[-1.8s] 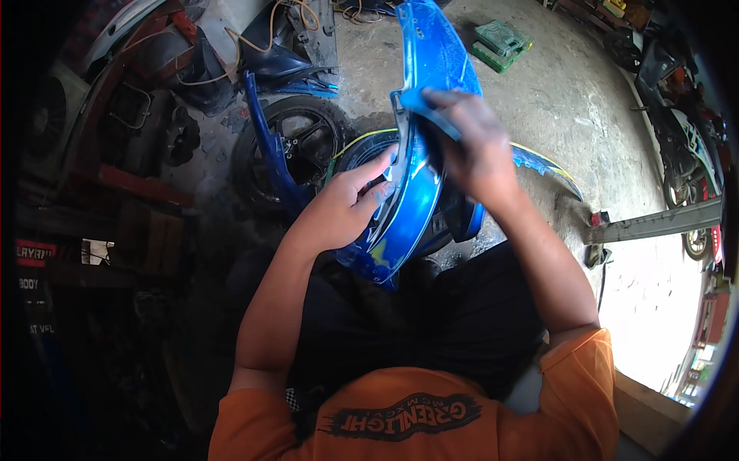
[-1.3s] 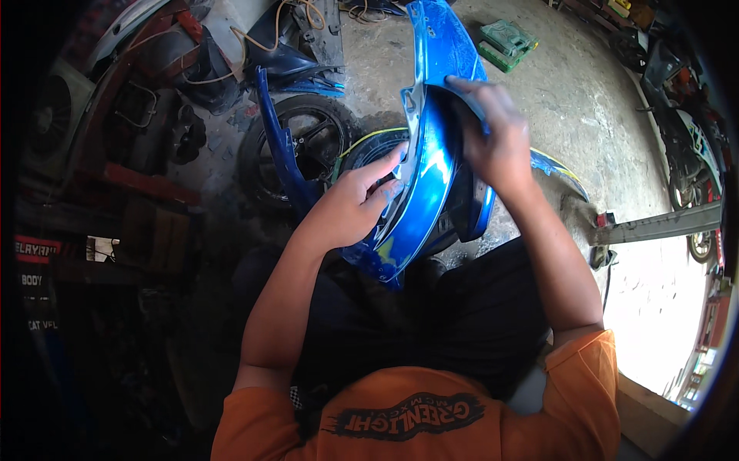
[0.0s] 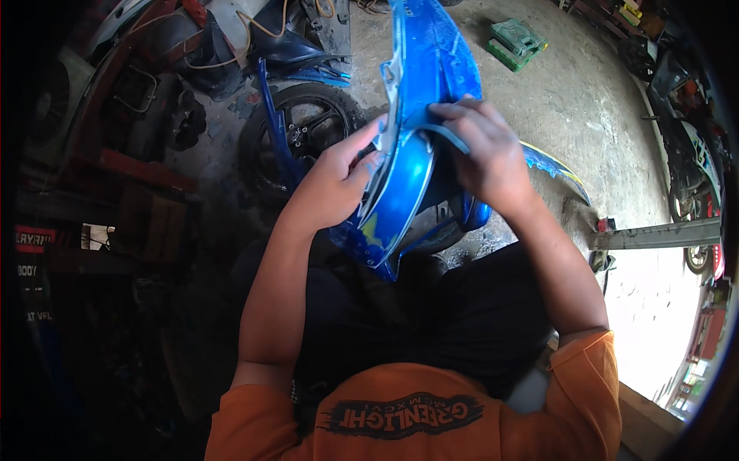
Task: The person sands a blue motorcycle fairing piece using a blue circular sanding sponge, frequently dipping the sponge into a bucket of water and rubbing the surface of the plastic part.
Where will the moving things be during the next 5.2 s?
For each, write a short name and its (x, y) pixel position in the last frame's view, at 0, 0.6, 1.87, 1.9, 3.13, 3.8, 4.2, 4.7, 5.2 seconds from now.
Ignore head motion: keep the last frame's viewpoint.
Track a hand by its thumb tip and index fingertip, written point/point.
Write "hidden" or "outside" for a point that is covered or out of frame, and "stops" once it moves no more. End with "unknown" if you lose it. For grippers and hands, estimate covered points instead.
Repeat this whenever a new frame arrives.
blue round sanding sponge: (435, 127) (431, 137) (438, 126) (429, 140) (434, 130) (404, 178) (438, 128) (419, 155) (402, 167)
right hand: (455, 149)/(445, 126) (451, 159)/(436, 136) (456, 165)/(435, 139) (455, 165)/(435, 139) (448, 162)/(440, 141) (433, 191)/(422, 177) (459, 148)/(454, 132) (445, 171)/(427, 149) (435, 183)/(409, 166)

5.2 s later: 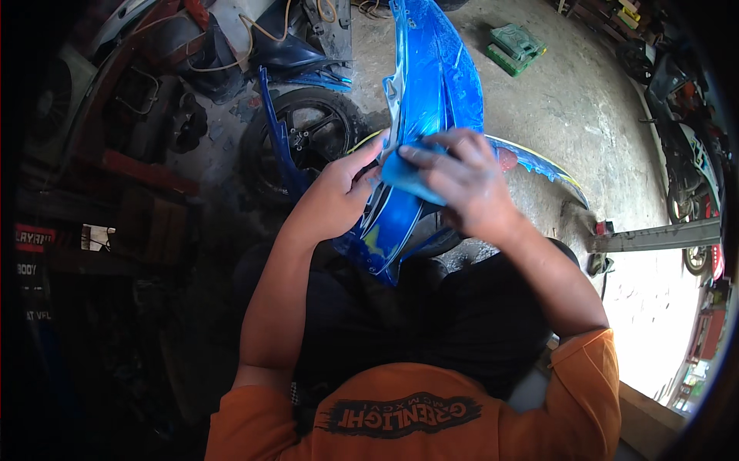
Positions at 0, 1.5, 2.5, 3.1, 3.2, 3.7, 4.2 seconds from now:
blue round sanding sponge: (408, 173) (462, 124) (433, 157) (458, 130) (426, 160) (435, 150) (438, 140)
right hand: (439, 189)/(415, 172) (469, 145)/(456, 116) (457, 174)/(434, 155) (470, 148)/(454, 123) (449, 177)/(431, 161) (454, 173)/(438, 152) (460, 156)/(457, 140)

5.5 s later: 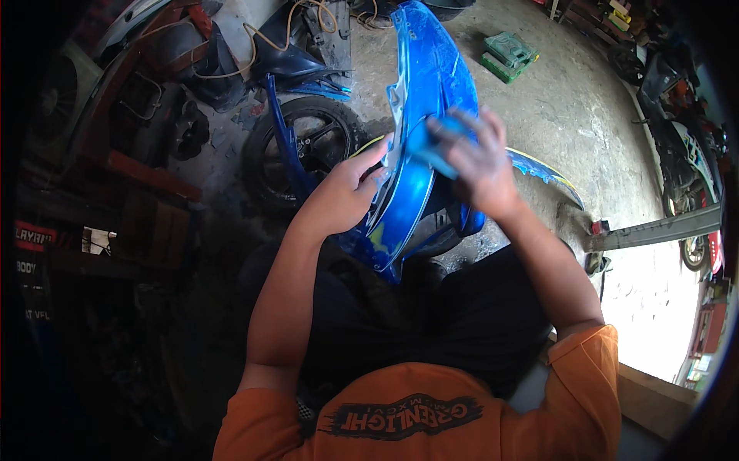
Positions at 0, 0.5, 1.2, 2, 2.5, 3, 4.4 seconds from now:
blue round sanding sponge: (430, 145) (441, 134) (415, 159) (439, 130) (408, 158) (402, 179) (412, 167)
left hand: (382, 172)/(385, 137) (380, 173)/(384, 141) (377, 170)/(383, 132) (379, 171)/(384, 138) (376, 169)/(380, 132) (393, 203)/(384, 142) (392, 199)/(383, 147)
right hand: (445, 164)/(435, 152) (456, 157)/(432, 135) (438, 177)/(417, 163) (451, 148)/(431, 129) (427, 180)/(402, 172) (426, 191)/(400, 184) (439, 182)/(409, 171)

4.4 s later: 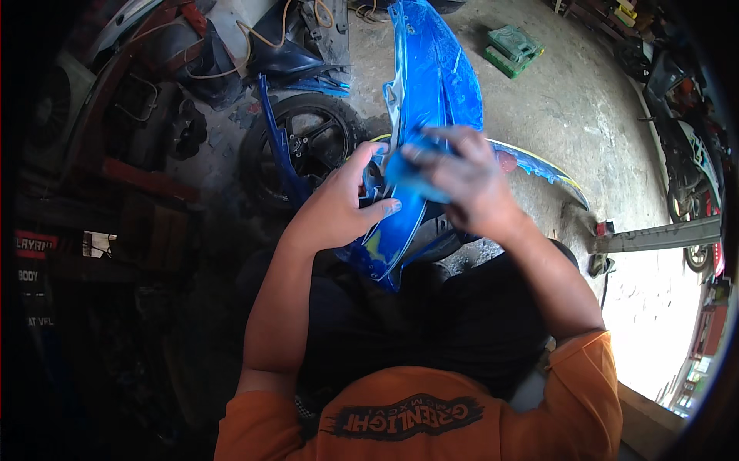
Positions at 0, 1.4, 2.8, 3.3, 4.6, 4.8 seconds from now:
blue round sanding sponge: (413, 171) (411, 173) (450, 137) (412, 175) (451, 135) (417, 170)
right hand: (443, 186)/(410, 175) (439, 192)/(413, 172) (458, 152)/(445, 125) (436, 188)/(415, 168) (460, 147)/(443, 124) (439, 180)/(414, 161)

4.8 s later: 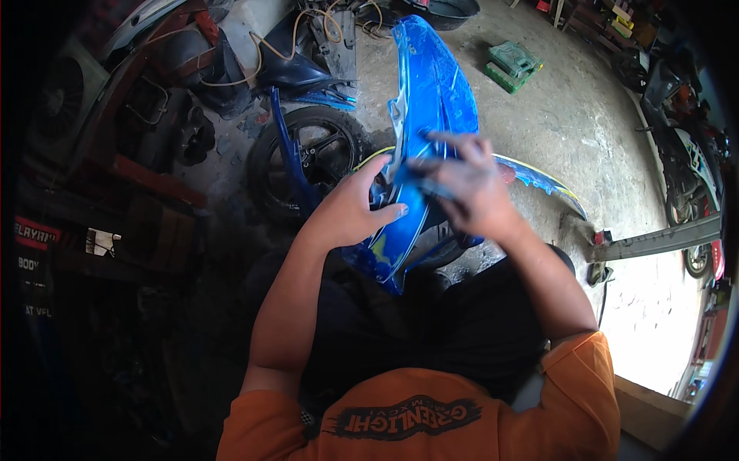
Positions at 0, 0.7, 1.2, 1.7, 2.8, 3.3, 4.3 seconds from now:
blue round sanding sponge: (421, 180) (440, 158) (441, 172) (412, 222) (443, 159) (456, 143) (455, 136)
left hand: (406, 213)/(385, 159) (390, 205)/(384, 155) (376, 182)/(387, 153) (384, 177)/(391, 151) (387, 180)/(393, 152) stops
right hand: (441, 190)/(419, 171) (448, 174)/(433, 152) (448, 198)/(432, 184) (447, 213)/(413, 204) (448, 185)/(433, 170) (458, 165)/(441, 146) (464, 145)/(445, 124)

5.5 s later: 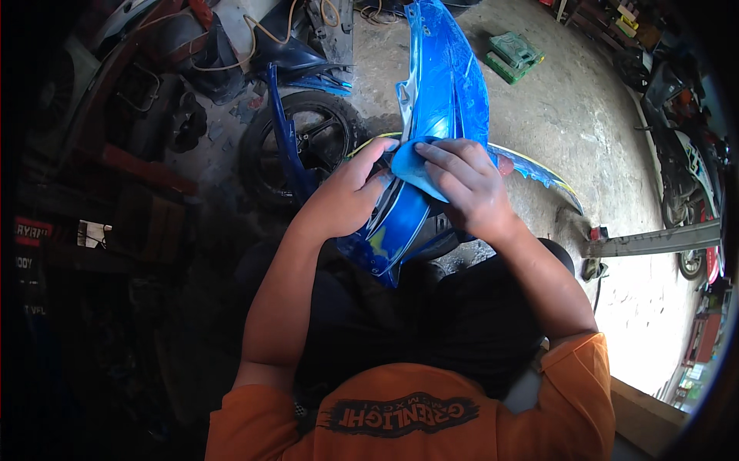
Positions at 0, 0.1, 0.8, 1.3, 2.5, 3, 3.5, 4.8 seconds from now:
blue round sanding sponge: (418, 168) (431, 152) (419, 171) (441, 143) (446, 142) (418, 166) stops
right hand: (451, 176)/(437, 154) (456, 170)/(443, 148) (444, 189)/(429, 170) (460, 167)/(445, 142) (458, 165)/(441, 139) (437, 185)/(423, 168) (438, 179)/(421, 164) (443, 183)/(425, 161)

